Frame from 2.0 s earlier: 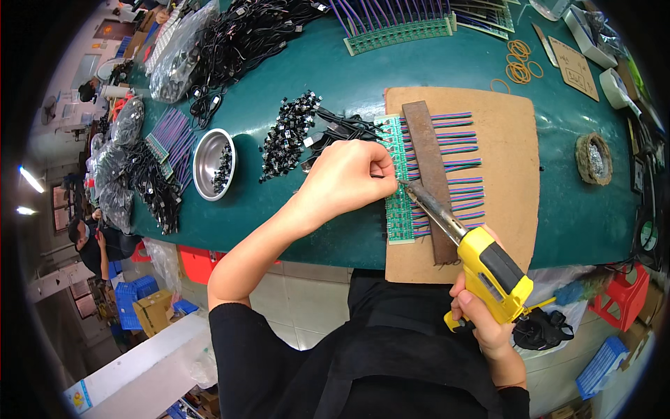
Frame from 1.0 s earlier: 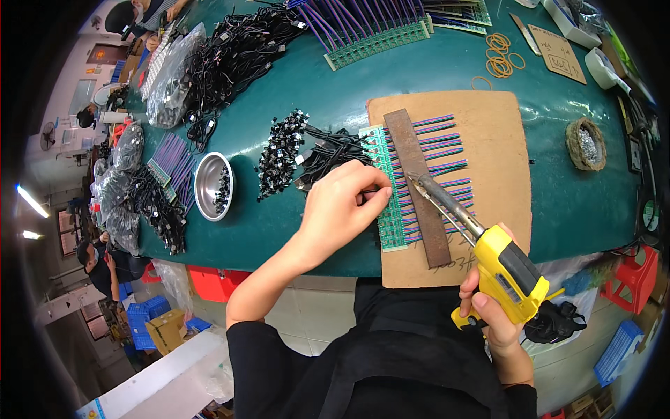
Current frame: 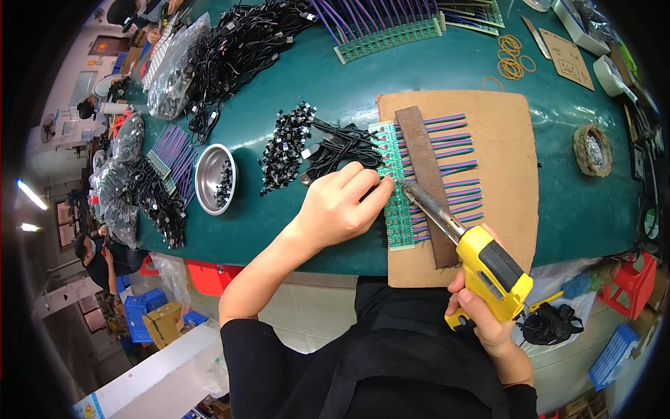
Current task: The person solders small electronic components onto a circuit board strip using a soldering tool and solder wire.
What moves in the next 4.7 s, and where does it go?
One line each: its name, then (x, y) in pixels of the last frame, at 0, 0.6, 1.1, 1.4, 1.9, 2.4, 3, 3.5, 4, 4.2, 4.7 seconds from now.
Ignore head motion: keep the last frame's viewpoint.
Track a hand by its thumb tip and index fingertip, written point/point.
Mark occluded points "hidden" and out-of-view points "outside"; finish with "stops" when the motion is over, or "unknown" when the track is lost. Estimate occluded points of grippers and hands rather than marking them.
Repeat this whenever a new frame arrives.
yellow soldering gun: (487, 266) (517, 259) (530, 260) (539, 258) (546, 265) (555, 216) (540, 242) (540, 253) (528, 266) (528, 259) (524, 257)
bundled black USB cable: (364, 196) (346, 197) (330, 198) stops
bundled black USB cable: hidden hidden hidden (279, 88) (282, 86) (435, 258) (450, 248) (441, 245) (446, 260) stops
left hand: (372, 190)/(388, 180) (376, 192)/(388, 184) (276, 60)/(269, 52) (276, 80)/(265, 84) (286, 70)/(289, 70) (413, 272)/(435, 251) (485, 264)/(485, 256) (470, 259)/(471, 260) (481, 276)/(478, 272) (481, 277)/(478, 274) (476, 276)/(473, 269)
right hand: (464, 293)/(482, 231) (492, 288)/(498, 242) (505, 288)/(517, 236) (514, 285)/(513, 250) (521, 291)/(524, 250) (509, 246)/(527, 199) (500, 263)/(549, 209) (496, 273)/(549, 215) (491, 281)/(546, 226) (492, 276)/(540, 219) (484, 279)/(537, 218)

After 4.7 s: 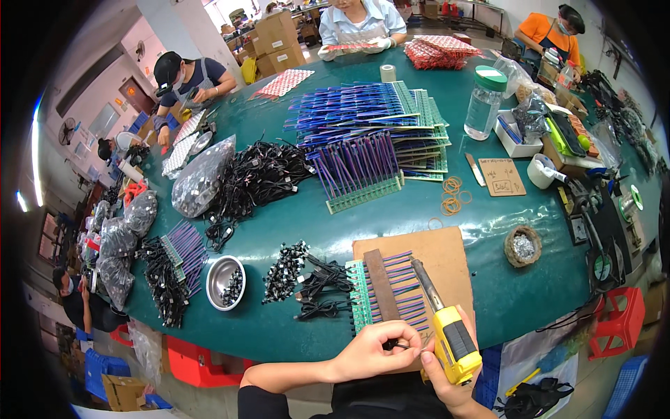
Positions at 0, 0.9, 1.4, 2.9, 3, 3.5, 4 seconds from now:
yellow soldering gun: (452, 336) (455, 348) (441, 356) (447, 354) (444, 355) (439, 356) (452, 350)
bundled black USB cable: (392, 345) (336, 304) (345, 311) (346, 316) (344, 319) (339, 308) (340, 303)
left hand: (417, 354)/(416, 351) (347, 305)/(346, 300) (356, 311)/(356, 307) (358, 311)/(358, 304) (353, 312)/(357, 303) stops
right hand: (424, 355)/(458, 310) (439, 368)/(442, 332) (422, 378)/(434, 335) (426, 374)/(441, 331) (424, 376)/(437, 334) (417, 375)/(431, 334) (427, 368)/(445, 326)

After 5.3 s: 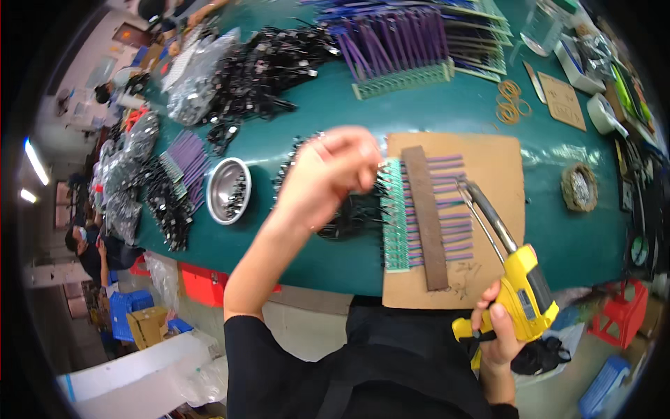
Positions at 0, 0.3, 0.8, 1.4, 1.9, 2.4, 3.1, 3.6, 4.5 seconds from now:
yellow soldering gun: (524, 285) (500, 282) (494, 287) (478, 297) (492, 304) (478, 304) (490, 298) (492, 290) (491, 302)
bundled black USB cable: (337, 223) (449, 283) (447, 298) (394, 312) (375, 224) (377, 228) (374, 226) (379, 229) hidden
left hand: (354, 140)/(357, 141) (453, 285)/(447, 282) (445, 302)/(445, 293) (426, 311)/(425, 302) (388, 228)/(383, 221) (388, 229)/(385, 224) (386, 227)/(379, 222) (393, 232)/(386, 227) (374, 246)/(388, 239)
right hand: (493, 308)/(501, 274) (460, 299)/(508, 242) (461, 297)/(493, 248) (447, 305)/(486, 258) (463, 327)/(485, 272) (451, 326)/(469, 275) (461, 325)/(480, 272) (467, 315)/(465, 306) (467, 325)/(477, 284)

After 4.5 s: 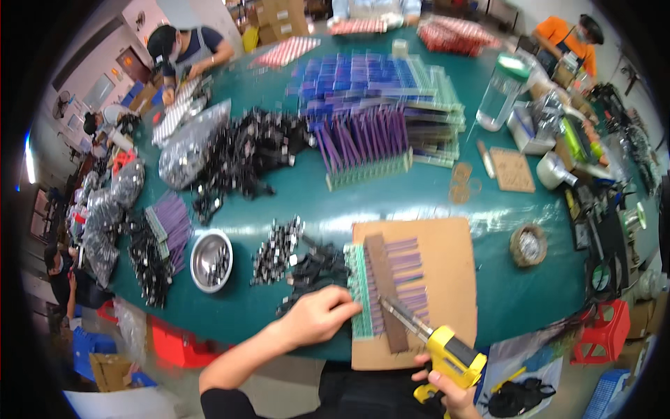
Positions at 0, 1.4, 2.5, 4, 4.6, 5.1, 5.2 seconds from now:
yellow soldering gun: (451, 353) (450, 363) (485, 324) (434, 363) (450, 360) stops
bundled black USB cable: hidden (341, 297) hidden (299, 315) stops
bundled black USB cable: hidden hidden (341, 290) (393, 366) (344, 312) stops
left hand: (346, 314)/(357, 308) (343, 304)/(360, 301) (335, 296)/(317, 290) (388, 366)/(387, 361) (357, 307)/(354, 306) stops
right hand: (432, 374)/(438, 340) (426, 381)/(445, 337) (454, 346)/(465, 315) (405, 377)/(434, 329) (428, 381)/(442, 336) stops

